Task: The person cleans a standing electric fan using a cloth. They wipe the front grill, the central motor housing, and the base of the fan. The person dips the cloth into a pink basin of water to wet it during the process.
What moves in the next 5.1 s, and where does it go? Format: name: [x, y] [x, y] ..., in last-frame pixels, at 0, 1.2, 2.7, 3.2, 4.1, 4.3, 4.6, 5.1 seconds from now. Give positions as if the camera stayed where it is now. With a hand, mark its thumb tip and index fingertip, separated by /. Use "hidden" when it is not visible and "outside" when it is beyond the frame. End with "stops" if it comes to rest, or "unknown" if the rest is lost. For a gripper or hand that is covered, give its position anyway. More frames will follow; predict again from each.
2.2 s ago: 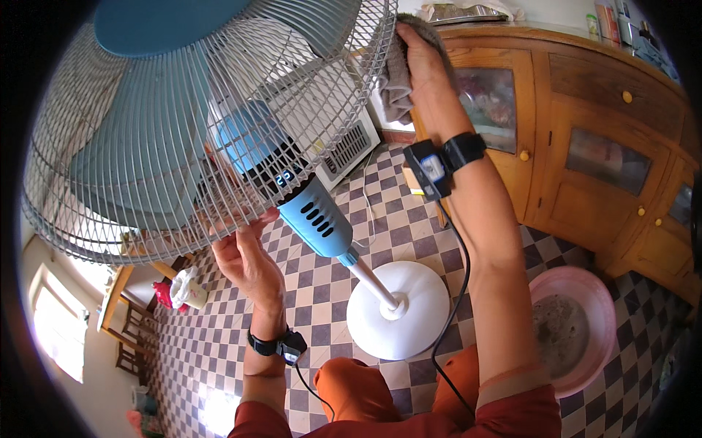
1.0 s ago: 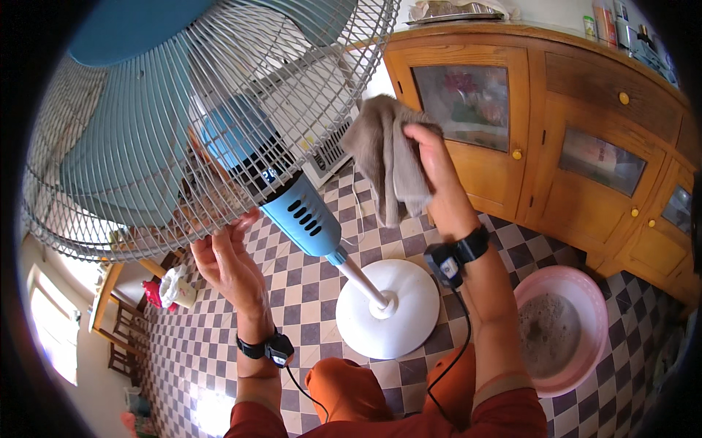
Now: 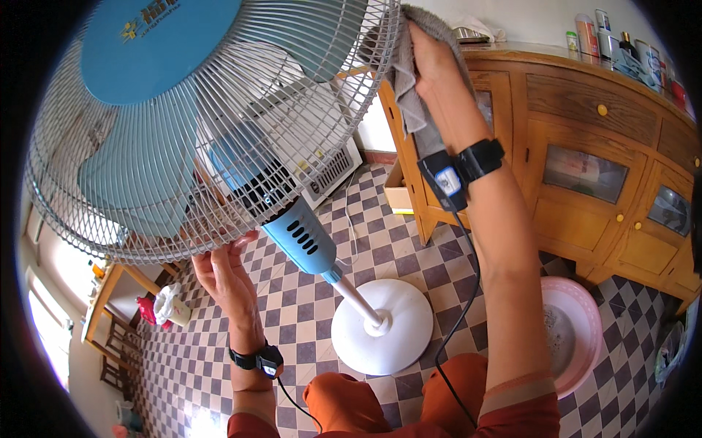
gray-brown cleaning cloth: [417, 71] [343, 156] [352, 180] [363, 172] [374, 170] [374, 138] [372, 167] [368, 164]
left hand: [213, 243]/[213, 228] [223, 239]/[220, 225] stops
right hand: [404, 16]/[389, 15] [278, 200]/[275, 174] [315, 209]/[313, 164] [337, 202]/[334, 150] [359, 175]/[356, 113] [351, 163]/[360, 101] [339, 173]/[351, 107] [329, 189]/[337, 123]

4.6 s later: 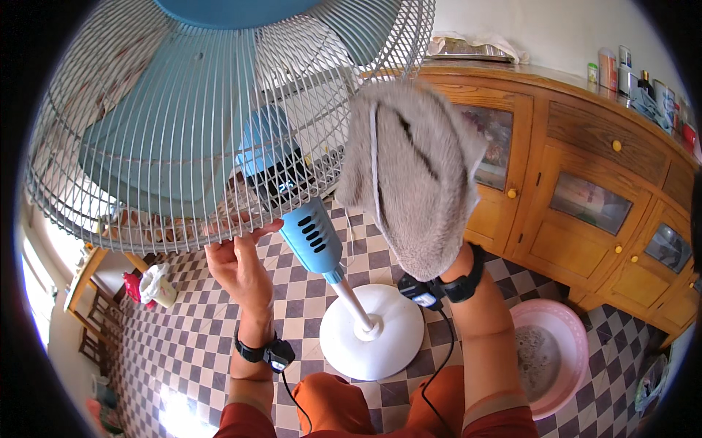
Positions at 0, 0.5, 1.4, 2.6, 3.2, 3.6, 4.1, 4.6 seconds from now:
gray-brown cleaning cloth: [411, 173] [410, 170] [391, 198] [337, 156] [308, 186] [248, 157] [253, 197] [248, 216]
left hand: [237, 229]/[236, 215] [235, 229]/[233, 214] [234, 228]/[236, 215] [233, 236]/[231, 225] [241, 233]/[235, 222] [249, 234]/[234, 223] [262, 243]/[244, 231] [247, 239]/[239, 222]
right hand: [378, 175]/[397, 108] [364, 190]/[385, 123] [336, 217]/[342, 161] [302, 176]/[291, 118] [282, 219]/[269, 162] [249, 201]/[240, 142] [260, 214]/[247, 200] [245, 235]/[239, 215]

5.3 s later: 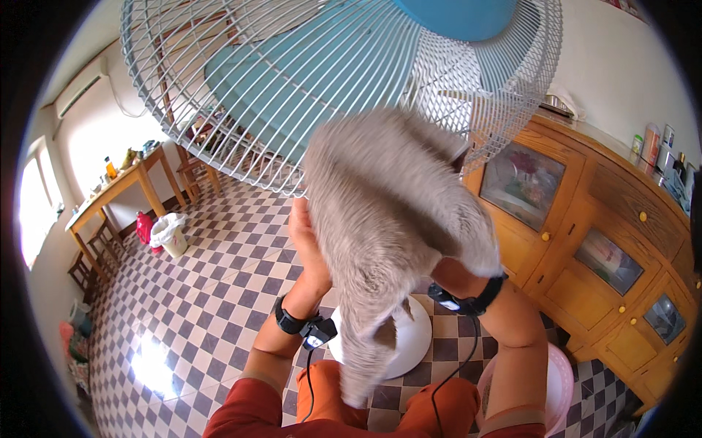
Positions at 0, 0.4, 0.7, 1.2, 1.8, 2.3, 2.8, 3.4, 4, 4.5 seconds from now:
gray-brown cleaning cloth: [389, 219] [423, 171] [349, 213] [357, 236] [398, 267] [386, 254] [399, 247] [358, 257] [364, 261] [314, 260]
left hand: [334, 203]/[336, 189] [344, 202]/[345, 188] [347, 211]/[348, 198] [355, 206]/[355, 194] [300, 216]/[313, 206] [252, 196]/[261, 171] [249, 197]/[265, 171] [255, 194]/[269, 174] [318, 264]/[325, 247] [263, 244]/[255, 216]
right hand: [358, 224]/[354, 191] [375, 203]/[364, 173] [353, 236]/[340, 215] [353, 255]/[345, 229] [398, 258]/[394, 232] [391, 260]/[381, 234] [377, 262]/[385, 227] [352, 286]/[354, 252] [358, 280]/[356, 249] [368, 246]/[356, 229]

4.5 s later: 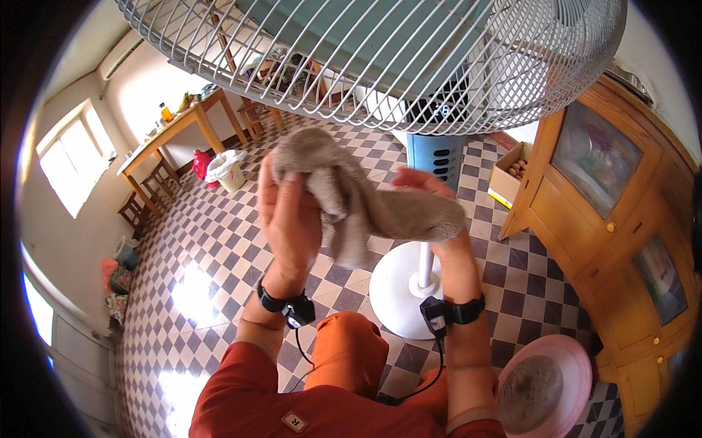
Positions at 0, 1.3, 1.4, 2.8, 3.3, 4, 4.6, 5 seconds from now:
gray-brown cleaning cloth: [351, 197] [398, 174] [397, 174] [234, 111] [270, 136] [230, 110] [245, 114] [334, 151]
left hand: [295, 174]/[289, 144] [354, 132]/[325, 114] [351, 130]/[322, 113] [214, 81]/[202, 81] [244, 108]/[218, 97] [192, 101]/[174, 83] [209, 83]/[208, 62] [329, 127]/[305, 97]
right hand: [417, 190]/[407, 171] [453, 126]/[437, 106] [453, 126]/[438, 106] [447, 128]/[453, 112] [452, 129]/[453, 115] [455, 130]/[456, 116] [450, 133]/[453, 114] [448, 128]/[451, 112]

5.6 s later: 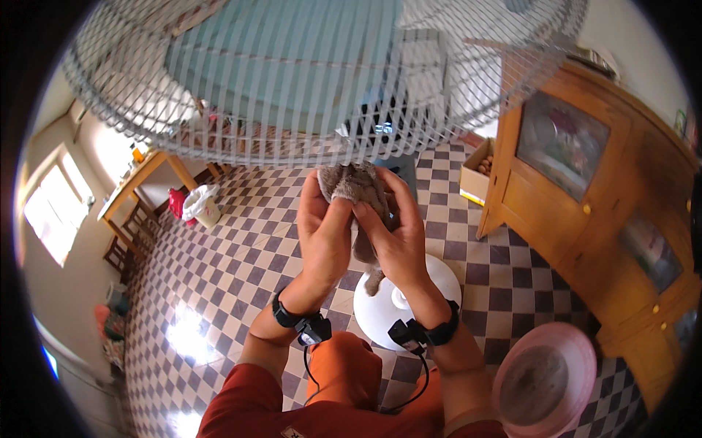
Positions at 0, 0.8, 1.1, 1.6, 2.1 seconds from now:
gray-brown cleaning cloth: [356, 203] [493, 116] [484, 140] [373, 233] [488, 139]
left hand: [346, 191]/[338, 163] [266, 161]/[281, 138] [263, 160]/[278, 140] [274, 158]/[287, 138] [269, 158]/[280, 137]
right hand: [364, 202]/[374, 173] [541, 68]/[530, 56] [521, 82]/[519, 77] [384, 171]/[382, 156] [515, 124]/[516, 110]

